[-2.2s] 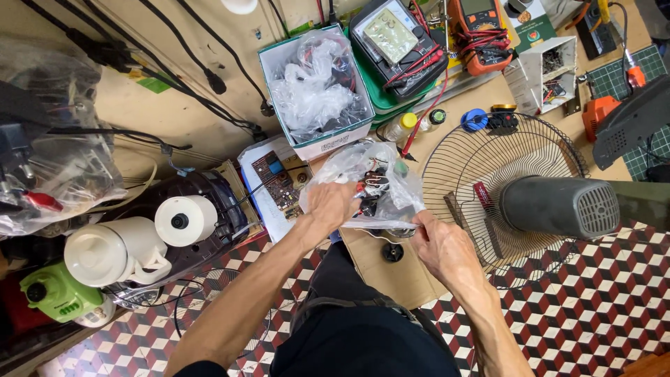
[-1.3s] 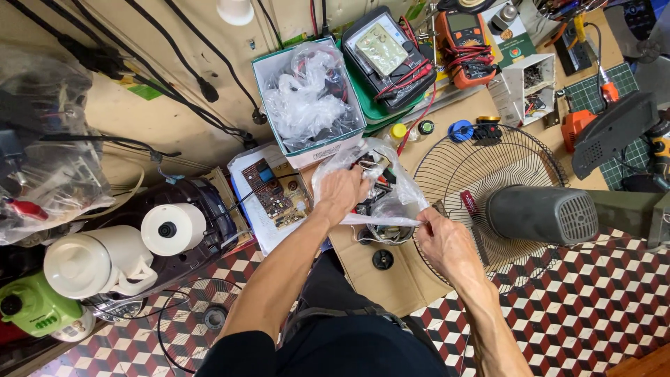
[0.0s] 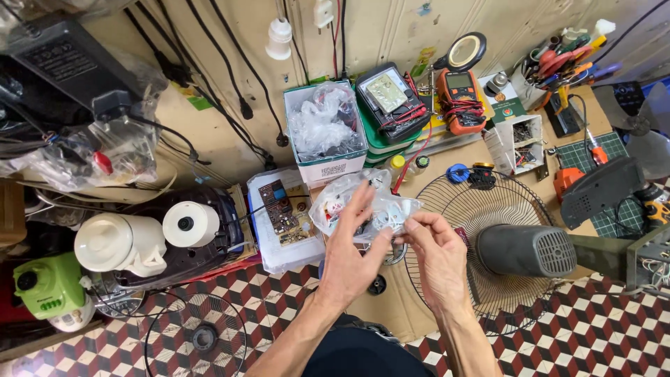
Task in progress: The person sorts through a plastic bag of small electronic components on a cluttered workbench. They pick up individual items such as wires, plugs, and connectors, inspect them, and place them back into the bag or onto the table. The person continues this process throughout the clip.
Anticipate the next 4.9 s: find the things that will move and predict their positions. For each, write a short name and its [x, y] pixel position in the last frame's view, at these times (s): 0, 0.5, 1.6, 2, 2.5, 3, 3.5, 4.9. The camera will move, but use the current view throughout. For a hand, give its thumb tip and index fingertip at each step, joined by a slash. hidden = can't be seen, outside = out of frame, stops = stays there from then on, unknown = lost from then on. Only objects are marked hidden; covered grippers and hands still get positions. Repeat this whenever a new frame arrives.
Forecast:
translucent plastic bag of components: [351, 204] [351, 204] [351, 204] [351, 204] [351, 204] [351, 204] [357, 198] [364, 191]
round pale blue timer switch with white wires: [388, 217] [381, 232] [383, 211] [374, 223] [363, 231] [357, 261] [334, 223] [309, 198]
small clear plastic wrapper: [394, 215] [383, 230] [382, 208] [374, 220] [366, 232] [358, 264] [335, 222] hidden
left hand: [389, 232]/[365, 184] [367, 223]/[377, 224] [358, 212]/[366, 205] [378, 231]/[378, 211] [379, 230]/[378, 221] [356, 256]/[360, 244] [344, 222]/[338, 214] [322, 184]/[315, 183]
right hand: [413, 223]/[410, 218] [409, 225]/[398, 216] [398, 235]/[395, 230] [398, 238]/[397, 232] [393, 241]/[395, 236] [381, 257]/[381, 259] [365, 219]/[360, 210] [406, 208]/[400, 205]

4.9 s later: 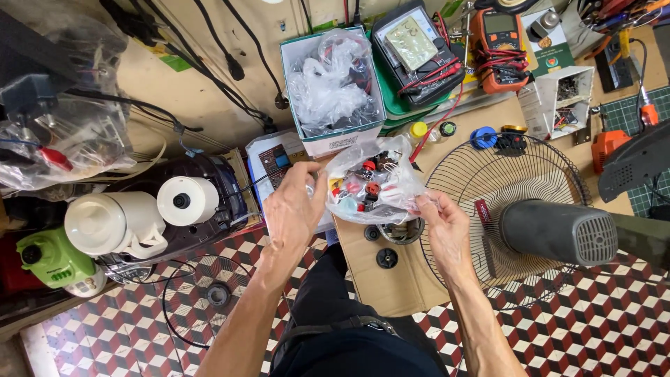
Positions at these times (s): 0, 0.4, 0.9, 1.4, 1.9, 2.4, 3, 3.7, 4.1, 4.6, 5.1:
translucent plastic bag of components: [374, 183] [377, 185] [377, 187] [380, 186] [376, 184] [361, 182] [377, 177] [365, 184] [368, 184] [359, 188] [359, 188]
round pale blue timer switch with white wires: [310, 190] hidden hidden hidden [312, 209] [288, 203] [309, 189] hidden hidden [349, 233] [360, 259]
small clear plastic wrapper: hidden hidden hidden hidden [311, 211] [287, 206] hidden hidden hidden [351, 239] [362, 262]
white and red part in a clear packet: [396, 193] [404, 194] [385, 206] [391, 205] [390, 199] [395, 194] [403, 189] [401, 197] [400, 201] [396, 207] [388, 232]
left hand: [324, 175]/[316, 171] [355, 193]/[359, 190] [345, 182]/[348, 169] [331, 178]/[328, 173] [321, 179]/[330, 175] [292, 168]/[297, 166] [324, 176]/[317, 177] [335, 199]/[318, 181] [328, 174]/[325, 156] [356, 191]/[369, 209] [378, 224]/[389, 224]
right hand: [421, 200]/[414, 194] [440, 214]/[429, 204] [406, 208]/[402, 204] [411, 208]/[406, 206] [417, 203]/[406, 199] [423, 199]/[413, 192] [435, 197]/[424, 189] [428, 202]/[416, 198] [429, 206]/[417, 199] [435, 225]/[424, 215] [401, 250]/[402, 238]

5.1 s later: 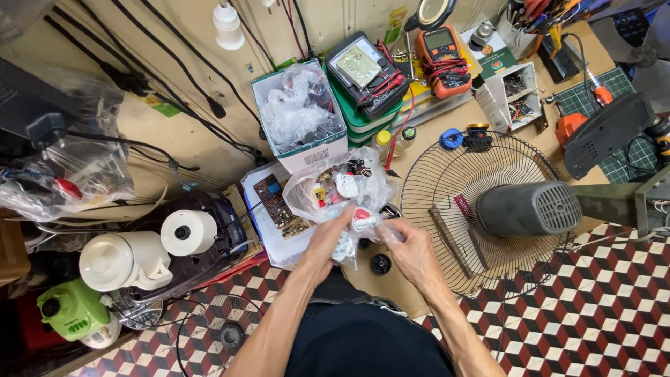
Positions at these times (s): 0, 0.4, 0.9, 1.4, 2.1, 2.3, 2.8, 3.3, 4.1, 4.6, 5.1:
translucent plastic bag of components: [337, 188] [342, 187] [343, 184] [345, 184] [348, 183] [349, 183] [353, 184] [339, 175] [342, 178] [332, 180] [332, 180]
round pale blue timer switch with white wires: [342, 248] hidden hidden hidden hidden hidden hidden [299, 194] [341, 194] [376, 193] [392, 191]
small clear plastic wrapper: [344, 251] hidden hidden hidden hidden hidden hidden hidden hidden [377, 193] [397, 191]
white and red part in a clear packet: [364, 220] [369, 231] [364, 219] [363, 188] [371, 181] [370, 181] [372, 186] [358, 181] hidden hidden hidden
left hand: [352, 212]/[366, 215] [319, 183]/[321, 160] [326, 181]/[323, 179] [330, 186]/[327, 184] [342, 162]/[332, 169] [341, 164]/[337, 168] [347, 158]/[336, 167] [306, 156]/[307, 161] [328, 160]/[330, 162] [360, 156]/[385, 147] [405, 203]/[404, 170]
right hand: [377, 233]/[378, 224] [384, 239]/[379, 239] [378, 224]/[373, 226] [375, 196]/[373, 195] [384, 189]/[380, 192] [383, 188]/[379, 189] [384, 193]/[380, 193] [368, 185]/[364, 187] [387, 168]/[382, 157] [412, 195]/[399, 187] [428, 191]/[435, 182]

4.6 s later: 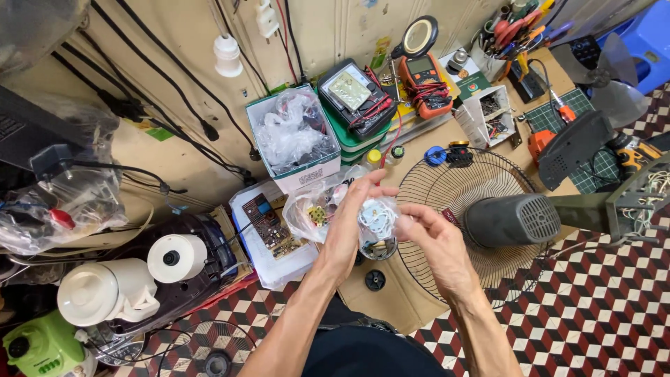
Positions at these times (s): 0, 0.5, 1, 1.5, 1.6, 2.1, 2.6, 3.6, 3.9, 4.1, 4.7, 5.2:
round pale blue timer switch with white wires: [377, 217] [392, 215] [396, 205] [391, 212] [391, 212] [385, 219] [382, 225] [384, 204] [386, 202] [415, 230] [375, 212] [367, 217]
small clear plastic wrapper: [378, 217] [396, 215] [398, 205] [391, 209] [391, 209] [387, 217] [384, 223] [386, 201] [388, 200] [420, 231] [377, 207] [365, 211]
left hand: [361, 182]/[382, 173] [406, 226]/[402, 194] [392, 202]/[392, 189] [407, 218]/[406, 209] [409, 220]/[399, 219] [393, 218]/[386, 215] [390, 223]/[384, 222] [390, 207]/[377, 205] [394, 208]/[385, 207] [417, 225]/[411, 226] [370, 218]/[373, 205] [356, 212]/[365, 212]
right hand: [410, 218]/[397, 210] [426, 213]/[432, 204] [449, 213]/[429, 215] [417, 218]/[414, 211] [416, 220]/[414, 209] [399, 208]/[402, 212] [398, 205]/[397, 210] [395, 211]/[398, 211] [401, 200]/[401, 204] [433, 189]/[432, 202] [411, 215]/[399, 210] [387, 213]/[379, 216]

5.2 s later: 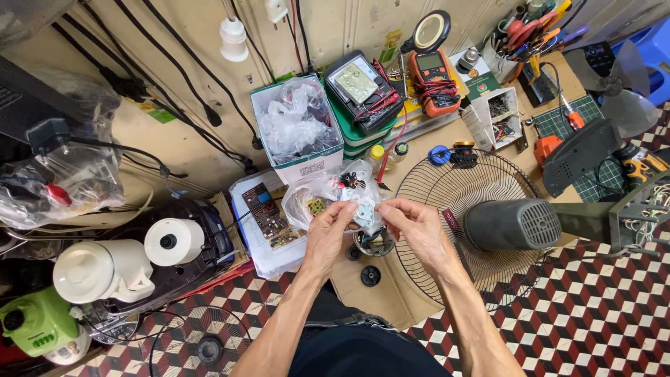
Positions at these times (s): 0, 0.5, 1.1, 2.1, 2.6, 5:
round pale blue timer switch with white wires: [363, 213] [369, 207] [324, 192] [316, 200] [324, 195] hidden
small clear plastic wrapper: [362, 206] [369, 204] [342, 200] [325, 203] [332, 199] hidden
left hand: [353, 207]/[362, 208] [350, 199]/[360, 204] [303, 192]/[312, 191] [308, 202]/[314, 197] [333, 212]/[314, 184] [77, 170]/[91, 151]
right hand: [384, 209]/[376, 212] [387, 207]/[384, 211] [482, 191]/[475, 190] [554, 185]/[542, 200] [511, 184]/[494, 188] [478, 243]/[461, 244]

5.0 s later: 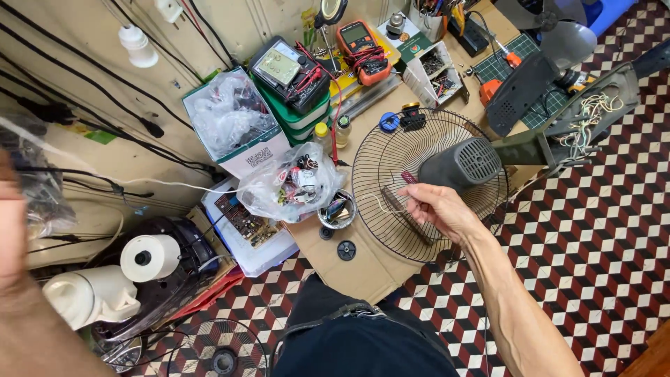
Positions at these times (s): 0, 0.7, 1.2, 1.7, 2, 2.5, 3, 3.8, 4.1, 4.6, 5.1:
translucent plastic bag of components: [293, 183] [293, 183] [293, 183] [293, 183] [293, 183] [293, 183] [282, 183] [293, 199] [339, 268] [360, 284] [352, 285]
round pale blue timer switch with white wires: hidden [321, 224] [304, 225] [296, 231] [291, 235] [239, 257] [229, 226] hidden hidden hidden hidden
left hand: outside [345, 220]/[337, 195] [311, 215]/[310, 206] [261, 183]/[263, 175] [318, 236]/[318, 200] [250, 241]/[266, 246] [238, 209]/[238, 238] [216, 221]/[226, 221] [266, 270]/[277, 277] [310, 288]/[312, 297] [302, 283]/[304, 294]
right hand: [413, 188]/[401, 194] [351, 194]/[342, 195] [333, 198]/[323, 206] [358, 192]/[347, 189] [337, 209]/[325, 211] [343, 184]/[336, 184] [298, 168]/[301, 159] [347, 173]/[343, 171] [400, 251]/[393, 254] [403, 271]/[397, 275] [396, 287]/[405, 269]

